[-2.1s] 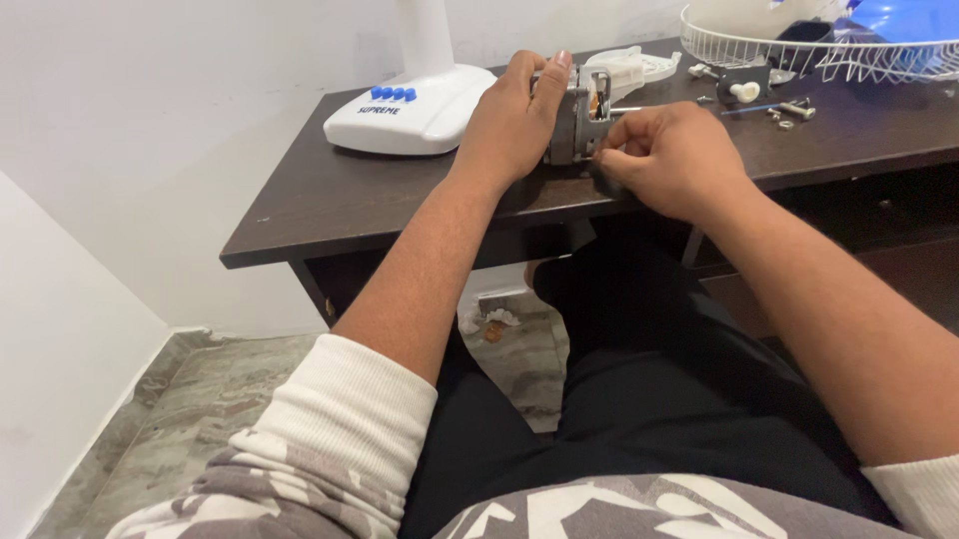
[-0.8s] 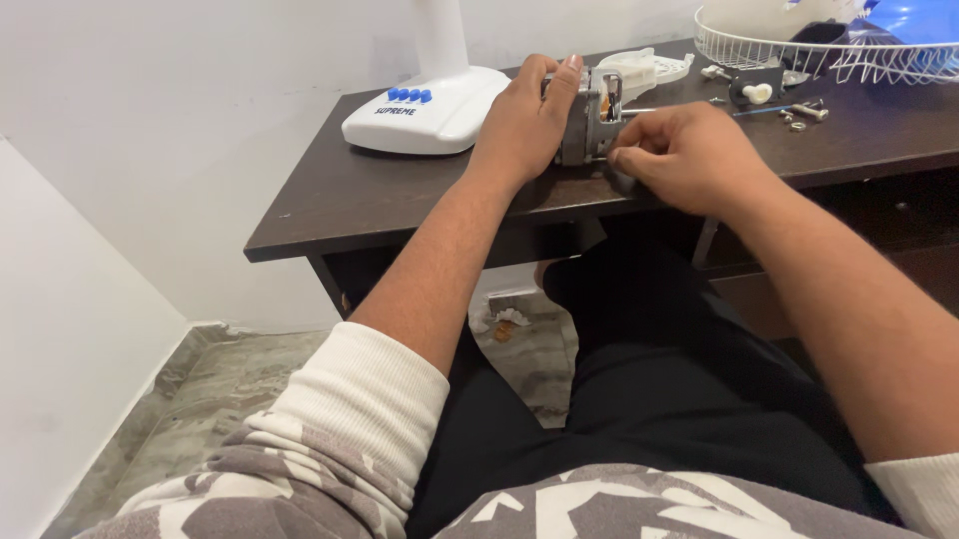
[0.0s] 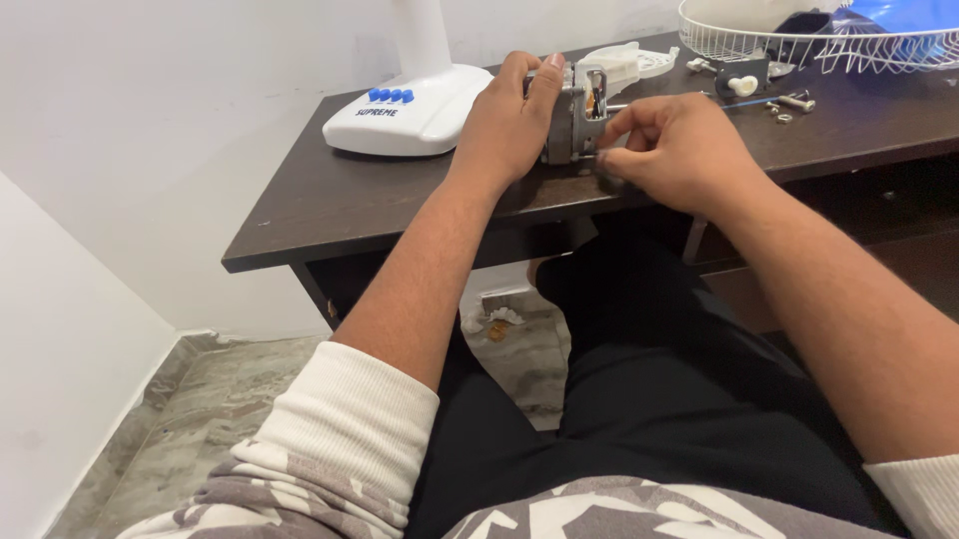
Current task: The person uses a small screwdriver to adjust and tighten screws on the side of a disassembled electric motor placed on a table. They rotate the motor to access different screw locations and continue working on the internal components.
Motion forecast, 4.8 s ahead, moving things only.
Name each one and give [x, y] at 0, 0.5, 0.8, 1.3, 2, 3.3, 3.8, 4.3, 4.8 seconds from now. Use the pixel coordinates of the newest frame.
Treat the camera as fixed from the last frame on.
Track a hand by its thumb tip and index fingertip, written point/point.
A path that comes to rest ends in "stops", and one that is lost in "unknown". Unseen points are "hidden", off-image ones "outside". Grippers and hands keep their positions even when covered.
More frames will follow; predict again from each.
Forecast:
grey metal fan motor: [572, 115] [573, 118] [573, 118] [571, 115] [565, 114] [547, 111] stops
left hand: [556, 61]/[544, 81] [557, 64]/[545, 82] [555, 64]/[543, 82] [548, 61]/[535, 80] [533, 69]/[529, 77] [504, 76]/[505, 88] stops
right hand: [609, 160]/[610, 151] [606, 160]/[615, 153] [613, 164]/[616, 160] [605, 163]/[612, 155] [597, 149]/[608, 156] [584, 121]/[601, 166] [586, 129]/[601, 159] [588, 144]/[600, 159] [583, 148]/[597, 165]

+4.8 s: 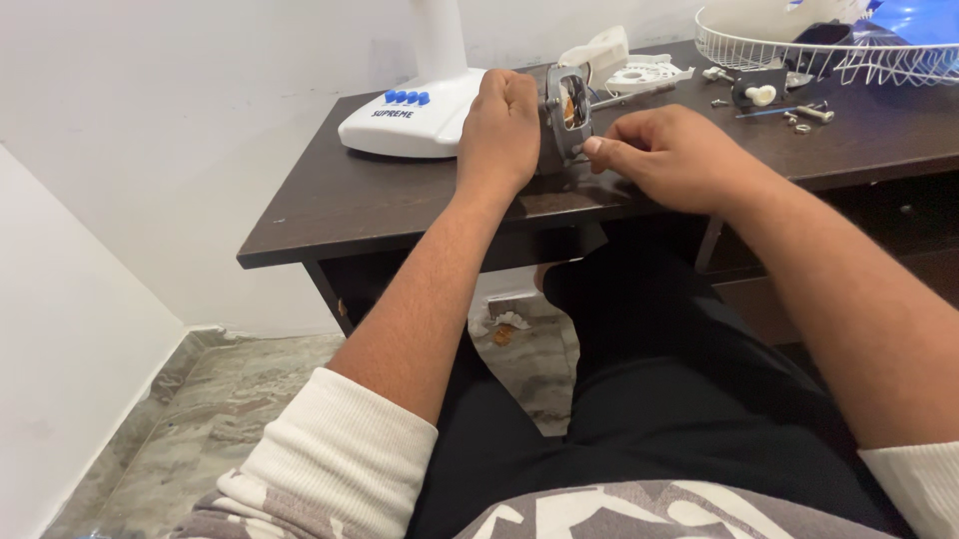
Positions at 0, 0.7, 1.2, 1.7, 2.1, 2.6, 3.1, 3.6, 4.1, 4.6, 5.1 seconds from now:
right hand: [594, 153]/[608, 170] [595, 164]/[605, 171] [595, 163]/[616, 175] [589, 161]/[607, 171] [595, 164]/[618, 173] [593, 164]/[613, 170] [591, 177]/[607, 176] [596, 177]/[604, 178] [597, 162]/[614, 178] [592, 151]/[606, 170] [595, 169]/[614, 180]

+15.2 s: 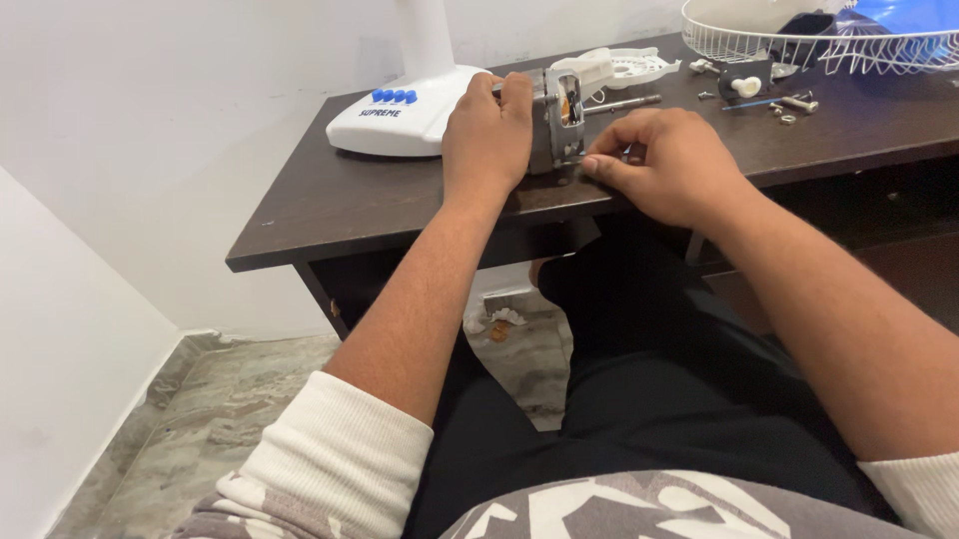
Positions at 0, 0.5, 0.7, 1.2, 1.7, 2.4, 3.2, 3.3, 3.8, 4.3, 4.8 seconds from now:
long metal screw: [574, 162] [577, 157] [576, 162] [607, 166] [611, 165] [732, 144] [759, 113] [759, 113] [759, 113] hidden hidden
thin blue screwdriver tool: [618, 151] [618, 151] [618, 151] [618, 151] [618, 151] [618, 151] [619, 158] [637, 179] [659, 203] [677, 115] [612, 110]
left hand: [517, 74]/[508, 97] [515, 73]/[506, 97] [518, 72]/[507, 96] [519, 74]/[507, 98] [517, 73]/[506, 97] [513, 73]/[502, 97] [515, 73]/[504, 97] [519, 74]/[507, 94] [522, 73]/[510, 93] [526, 84]/[506, 60] [543, 81]/[563, 67]
right hand: [585, 167]/[596, 160] [588, 169]/[596, 157] [589, 165]/[600, 163] [631, 170]/[609, 164] [642, 168]/[634, 156] [754, 148]/[766, 141] [659, 203]/[663, 166] [686, 209]/[687, 184] [701, 188]/[706, 184] [723, 126]/[717, 130] [663, 87]/[659, 99]

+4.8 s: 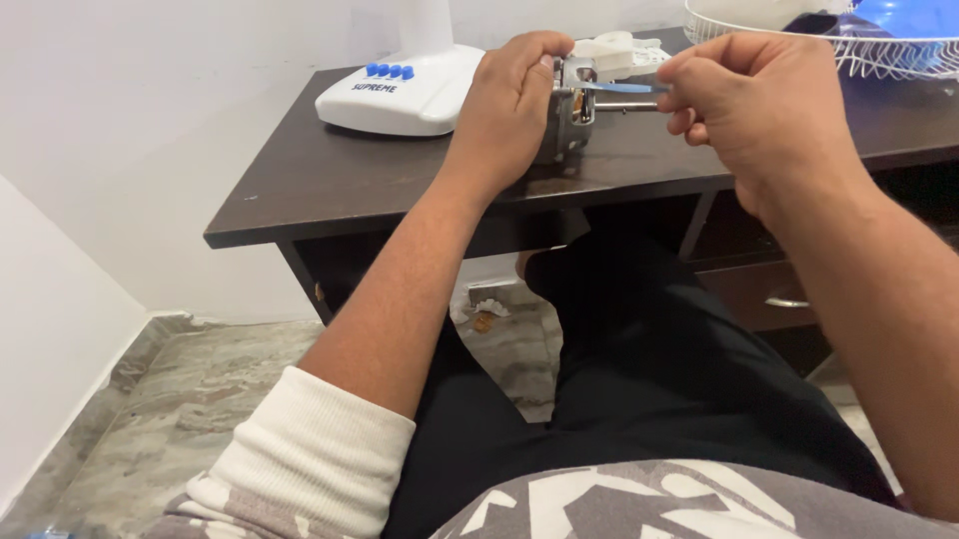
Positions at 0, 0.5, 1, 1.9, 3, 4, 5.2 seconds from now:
thin blue screwdriver tool: [623, 87] [611, 104] [609, 102] [594, 109] [574, 96] [565, 100] [555, 100]
left hand: [545, 61]/[565, 47] [539, 72]/[550, 46] [531, 75]/[551, 55] [568, 151]/[566, 41] [579, 147]/[566, 40] [575, 148]/[563, 46] [571, 143]/[552, 37]
right hand: [671, 70]/[666, 83] [665, 102]/[655, 104] [663, 104]/[652, 102] [627, 126]/[641, 121] [601, 91]/[603, 110] [584, 90]/[591, 124] [577, 87]/[584, 117]

